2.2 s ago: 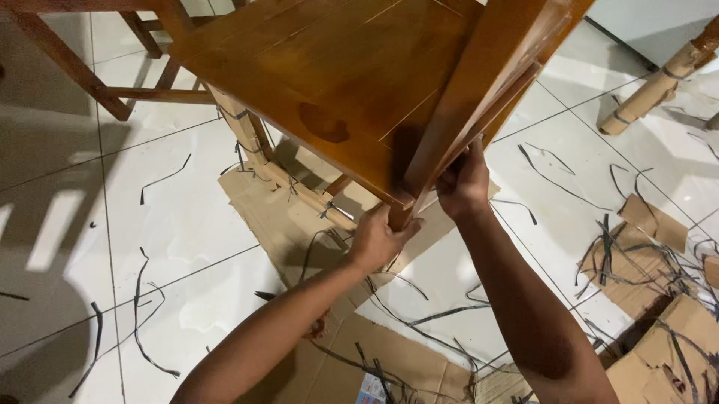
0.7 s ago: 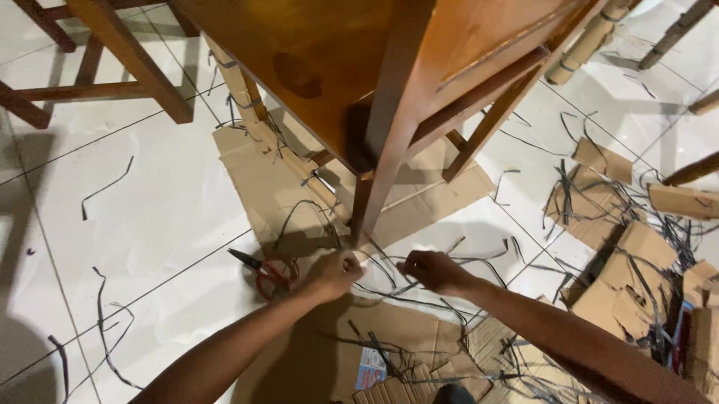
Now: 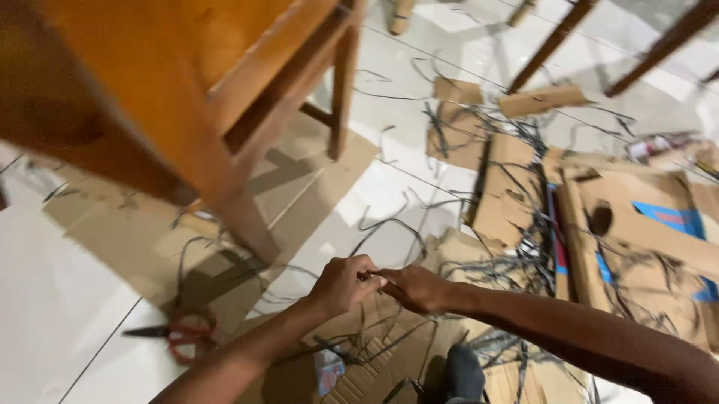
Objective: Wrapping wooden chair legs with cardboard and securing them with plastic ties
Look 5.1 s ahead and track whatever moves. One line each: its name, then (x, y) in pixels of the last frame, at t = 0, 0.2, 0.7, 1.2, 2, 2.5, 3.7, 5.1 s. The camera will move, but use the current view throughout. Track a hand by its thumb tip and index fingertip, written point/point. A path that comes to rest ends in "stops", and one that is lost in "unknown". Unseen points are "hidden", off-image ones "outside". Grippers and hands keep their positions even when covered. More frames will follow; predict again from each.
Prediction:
creased cardboard piece with blue tape: (513, 384) (513, 384) (513, 384) (513, 384) (513, 384) (590, 367) (547, 253) (309, 230)
black plastic tie: (371, 275) (405, 285) (459, 295) (501, 314) (522, 325) (512, 314) (458, 250) (282, 265)
left hand: (381, 282)/(375, 273) (412, 288)/(408, 286) (437, 293)/(435, 291) (502, 315)/(500, 314) (515, 323)/(517, 324) (513, 317)/(511, 316) (473, 249)/(468, 259) (294, 262)/(297, 262)
right hand: (377, 282)/(384, 289) (406, 297)/(404, 290) (506, 307)/(505, 308) (599, 336)/(594, 338) outside (569, 372)/(575, 377) (540, 241)/(540, 255) (341, 243)/(348, 216)

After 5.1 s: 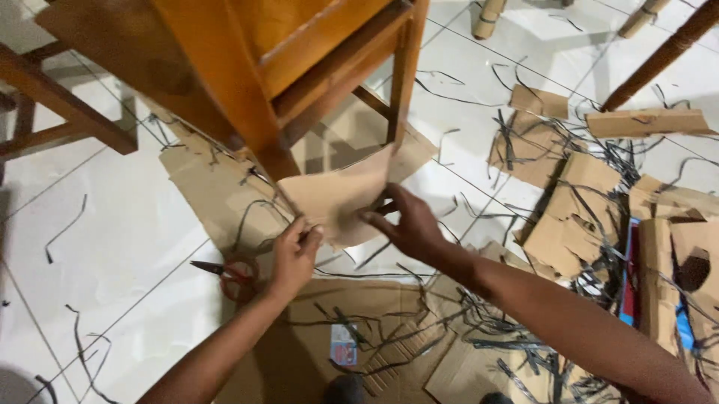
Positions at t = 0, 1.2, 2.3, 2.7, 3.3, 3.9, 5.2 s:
creased cardboard piece with blue tape: (337, 202) (270, 183) (289, 185) (292, 177) (248, 185) (244, 183) (240, 184)
black plastic tie: (309, 229) hidden hidden hidden hidden hidden (285, 204)
left hand: (319, 228)/(323, 229) (311, 185)/(295, 170) (312, 188)/(303, 184) (317, 186)/(309, 180) (287, 185)/(281, 172) (307, 188)/(287, 157) (301, 187)/(274, 179)
right hand: (361, 218)/(374, 197) (297, 220)/(318, 189) (336, 183)/(336, 187) (304, 185)/(305, 160) (264, 200)/(275, 174) (274, 192)/(290, 198) (276, 189)/(271, 186)

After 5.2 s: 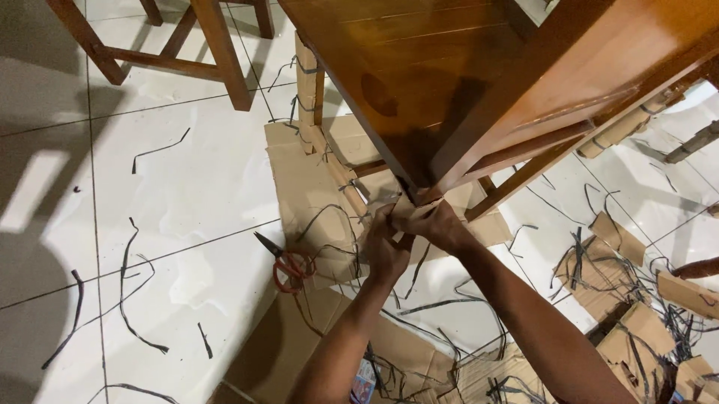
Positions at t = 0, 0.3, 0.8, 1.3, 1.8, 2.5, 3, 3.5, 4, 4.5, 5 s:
left hand: (417, 225)/(399, 207) (418, 225)/(400, 214) (392, 195)/(403, 199) (393, 196)/(400, 205) (378, 204)/(391, 204) (389, 231)/(393, 235) (399, 229)/(402, 237) (409, 225)/(413, 235) (410, 234)/(416, 241) (414, 234)/(420, 233) (407, 241)/(411, 242)
right hand: (400, 219)/(400, 215) (405, 208)/(396, 227) (378, 217)/(403, 218) (384, 219)/(397, 214) (388, 222)/(397, 206) (389, 227)/(402, 209) (408, 223)/(417, 209) (410, 232)/(436, 229) (422, 245)/(415, 233) (422, 244)/(413, 231) (415, 261)/(416, 259)

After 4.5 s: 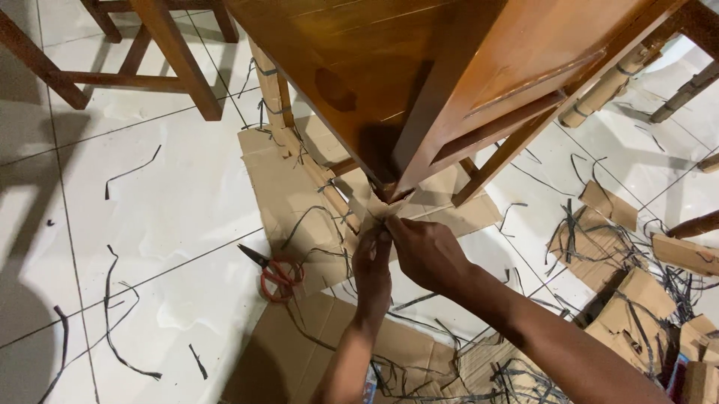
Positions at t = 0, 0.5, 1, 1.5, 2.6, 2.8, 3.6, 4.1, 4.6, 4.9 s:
left hand: (389, 229)/(395, 227) (384, 237)/(389, 237) (385, 232)/(385, 238) (387, 237)/(388, 244) (385, 230)/(386, 231) (379, 227)/(383, 229) (373, 220)/(374, 226) (368, 216)/(378, 223) (371, 220)/(381, 219) (370, 212)/(377, 221)
right hand: (400, 238)/(389, 226) (391, 256)/(393, 254) (394, 291)/(376, 277) (393, 229)/(387, 228) (406, 241)/(403, 245) (403, 235)/(405, 240) (380, 248)/(374, 251) (386, 255)/(375, 259) (371, 237)/(353, 233) (391, 244)/(381, 248)

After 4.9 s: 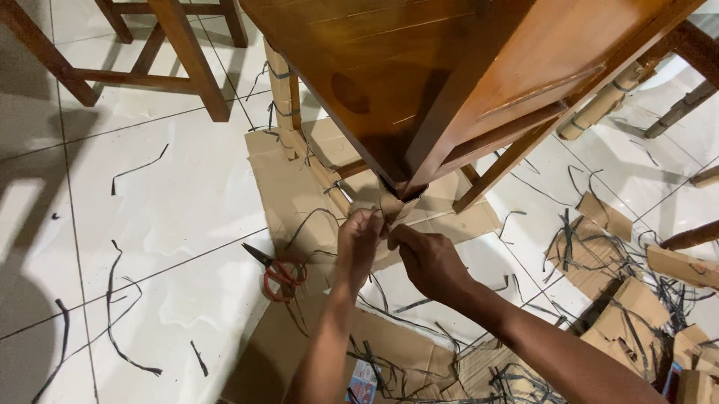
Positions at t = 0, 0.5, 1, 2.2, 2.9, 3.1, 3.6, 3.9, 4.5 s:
left hand: (380, 213)/(386, 222) (392, 217)/(397, 227) (383, 219)/(385, 228) (383, 220)/(388, 228) (378, 219)/(380, 227) (379, 222)/(380, 232) (368, 211)/(381, 218) (356, 213)/(385, 213) (369, 214)/(384, 217)
right hand: (400, 244)/(390, 247) (400, 260)/(396, 265) (410, 252)/(406, 254) (392, 237)/(395, 225) (399, 227)/(391, 225) (396, 226)/(389, 223) (395, 230)/(392, 231) (399, 232)/(396, 233) (401, 229)/(401, 231)

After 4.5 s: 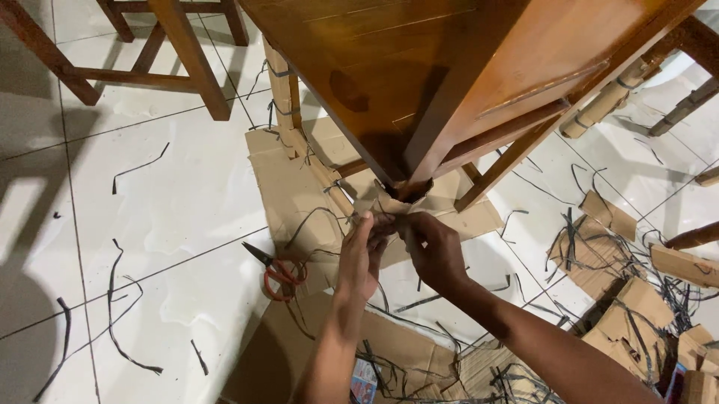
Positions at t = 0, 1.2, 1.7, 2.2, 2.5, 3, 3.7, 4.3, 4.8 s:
left hand: (369, 212)/(384, 215) (374, 216)/(379, 221) (380, 217)/(387, 222) (387, 217)/(400, 224) (383, 224)/(384, 228) (361, 220)/(367, 217) (288, 227)/(274, 226) (382, 228)/(379, 219) (371, 205)/(375, 210)

